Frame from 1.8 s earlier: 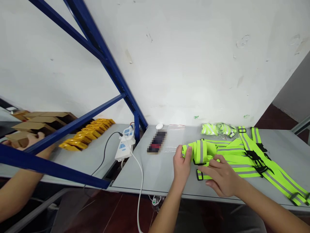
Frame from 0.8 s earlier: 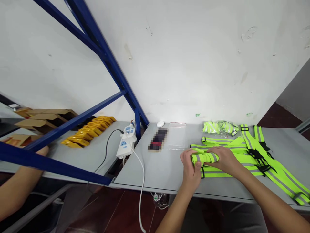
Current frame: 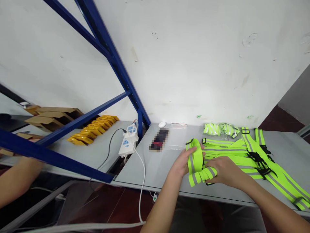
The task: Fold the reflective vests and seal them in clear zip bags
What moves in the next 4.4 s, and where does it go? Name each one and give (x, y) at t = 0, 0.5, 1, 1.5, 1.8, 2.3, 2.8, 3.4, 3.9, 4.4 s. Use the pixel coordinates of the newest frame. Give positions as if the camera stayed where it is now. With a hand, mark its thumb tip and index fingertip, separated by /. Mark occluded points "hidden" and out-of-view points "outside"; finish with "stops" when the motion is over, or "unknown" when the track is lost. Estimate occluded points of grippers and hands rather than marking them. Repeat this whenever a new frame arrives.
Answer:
neon green reflective strap vest: (199, 167) (206, 150) (205, 150) (206, 168) (202, 174) (212, 163) (205, 157) (204, 159) (196, 154) (193, 155)
left hand: (197, 147)/(201, 145) (215, 142)/(214, 141) (188, 140)/(181, 136) (203, 157)/(206, 161) (208, 158)/(210, 158) (209, 164)/(221, 161) (206, 171)/(209, 166) (204, 161)/(199, 151) (192, 154)/(191, 147) (193, 157)/(187, 152)
right hand: (207, 181)/(207, 173) (201, 167)/(201, 158) (208, 156)/(211, 153) (210, 171)/(209, 165) (211, 182)/(210, 173) unknown

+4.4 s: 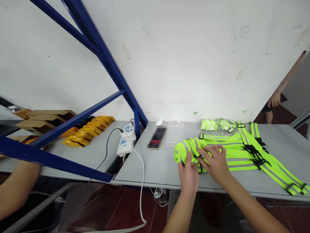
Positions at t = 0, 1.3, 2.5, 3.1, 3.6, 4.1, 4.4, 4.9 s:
neon green reflective strap vest: (190, 150) (206, 146) (201, 143) (193, 152) (193, 151) (190, 146) (191, 144) (190, 142)
left hand: (190, 151)/(184, 148) (202, 145)/(200, 140) (196, 152)/(200, 154) (185, 165)/(187, 163) (186, 152)/(195, 150) (186, 154)/(185, 145) (184, 156)/(185, 145) (193, 159)/(200, 154)
right hand: (200, 156)/(198, 152) (211, 155)/(212, 154) (198, 143)/(199, 142) (189, 155)/(187, 148) (197, 155)/(194, 150) (191, 148)/(191, 146) (191, 148)/(188, 146) (189, 145)/(189, 142)

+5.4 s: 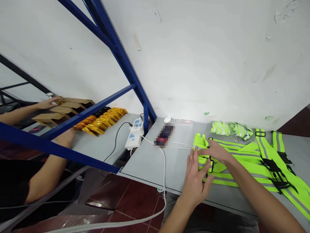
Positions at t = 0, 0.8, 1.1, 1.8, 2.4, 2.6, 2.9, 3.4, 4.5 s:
neon green reflective strap vest: (201, 148) (189, 156) (186, 157) (192, 158) (192, 156) (196, 154) (207, 149) (220, 147) (235, 161)
clear zip bag: (182, 133) (182, 133) (182, 133) (182, 133) (182, 133) (182, 133) (182, 133) (180, 134) (205, 154)
left hand: (208, 173)/(212, 160) (187, 150)/(182, 147) (185, 153)/(177, 150) (195, 158)/(190, 151) (197, 156)/(186, 150) (201, 155)/(189, 148) (209, 151)/(200, 140) (189, 131)/(187, 130) (237, 162)/(230, 155)
right hand: (199, 153)/(198, 150) (200, 142)/(199, 143) (194, 156)/(197, 154) (199, 145)/(204, 147) (200, 153)/(197, 143) (199, 148)/(202, 139) (207, 143)/(208, 142) (218, 140)/(224, 144) (237, 155)/(240, 155)

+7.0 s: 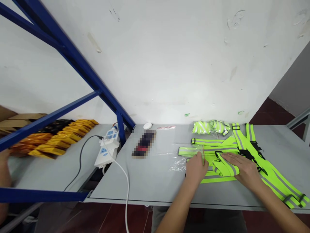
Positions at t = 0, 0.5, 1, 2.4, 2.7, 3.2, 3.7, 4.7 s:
neon green reflective strap vest: (225, 166) (229, 157) (212, 173) (205, 160) (201, 162) (197, 161) (197, 161) (195, 160)
clear zip bag: (187, 159) (185, 159) (200, 140) (198, 145) (188, 147) (190, 150) (194, 153) (193, 157)
left hand: (206, 160)/(202, 160) (200, 161)/(201, 163) (194, 161)/(199, 161) (186, 158)/(190, 155) (201, 162)/(201, 152) (199, 159)/(202, 155) (204, 165)/(206, 164) (196, 165)/(206, 169)
right hand: (238, 168)/(221, 157) (224, 165)/(219, 158) (218, 186)/(208, 176) (203, 167)/(199, 156) (201, 171)/(197, 160) (205, 155)/(209, 145) (203, 163)/(202, 159) (202, 175)/(197, 167)

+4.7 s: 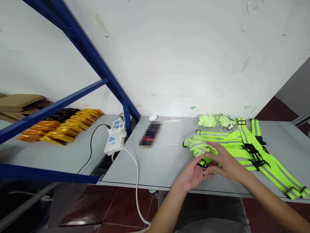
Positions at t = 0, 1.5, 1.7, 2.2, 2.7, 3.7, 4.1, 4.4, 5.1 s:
neon green reflective strap vest: (201, 150) (208, 146) (208, 146) (207, 144) (214, 155) (207, 173) (200, 168) (204, 158) (207, 157)
clear zip bag: (200, 147) (208, 144) (208, 145) (207, 144) (213, 154) (206, 169) (200, 165) (202, 156) (205, 156)
left hand: (202, 155)/(212, 159) (195, 154)/(197, 156) (196, 158)/(195, 158) (204, 160)/(203, 165) (202, 150)/(197, 159) (208, 157)/(198, 162) (199, 146)/(193, 148) (198, 141)/(196, 133) (203, 134)/(207, 134)
right hand: (209, 164)/(204, 157) (214, 161)/(211, 163) (213, 161)/(213, 160) (217, 152)/(213, 152) (226, 164)/(223, 156) (208, 152)/(210, 147) (205, 143)/(206, 147) (209, 137)/(211, 140) (206, 137)/(209, 140)

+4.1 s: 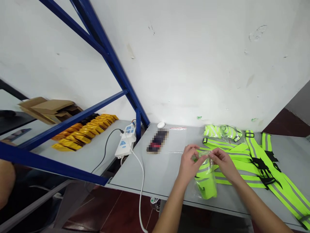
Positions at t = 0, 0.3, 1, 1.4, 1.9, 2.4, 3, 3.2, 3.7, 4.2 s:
neon green reflective strap vest: (205, 179) (209, 168) (212, 168) (212, 170) (213, 173) (214, 175) (212, 173) (212, 172) (212, 172) (211, 169)
clear zip bag: (205, 175) (208, 166) (211, 167) (210, 169) (212, 171) (213, 172) (211, 170) (211, 170) (212, 169) (210, 166)
left hand: (205, 155)/(198, 157) (204, 151)/(202, 143) (208, 144)/(212, 144) (211, 147)/(213, 146) (208, 144)/(214, 146) (209, 145)/(215, 148) (207, 143)/(213, 146) (206, 144)/(212, 145) (205, 143)/(212, 144) (201, 140)/(208, 143)
right hand: (210, 153)/(212, 157) (215, 147)/(216, 151) (211, 147)/(215, 151) (214, 149)/(215, 146) (213, 156)/(218, 153) (215, 156)/(223, 154) (217, 153)/(218, 149) (217, 151)/(219, 149) (216, 152)/(222, 155) (219, 149)/(220, 152)

